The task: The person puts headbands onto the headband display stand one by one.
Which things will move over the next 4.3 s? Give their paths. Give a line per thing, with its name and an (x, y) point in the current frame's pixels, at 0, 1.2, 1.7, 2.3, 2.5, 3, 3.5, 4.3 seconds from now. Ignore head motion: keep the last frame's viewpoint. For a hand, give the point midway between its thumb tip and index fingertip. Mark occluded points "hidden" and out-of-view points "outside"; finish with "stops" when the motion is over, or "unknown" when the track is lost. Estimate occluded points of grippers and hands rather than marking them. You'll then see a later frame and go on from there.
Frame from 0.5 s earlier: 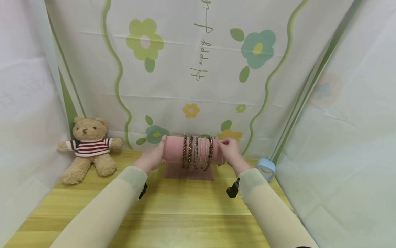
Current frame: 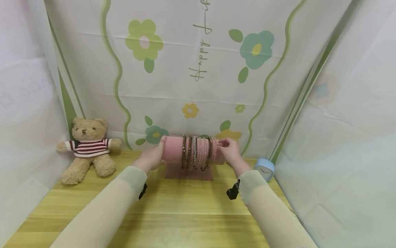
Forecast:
thin gold headband with black tips: hidden hidden (277, 226) (266, 212) (261, 202) (252, 181) (238, 158) (229, 151)

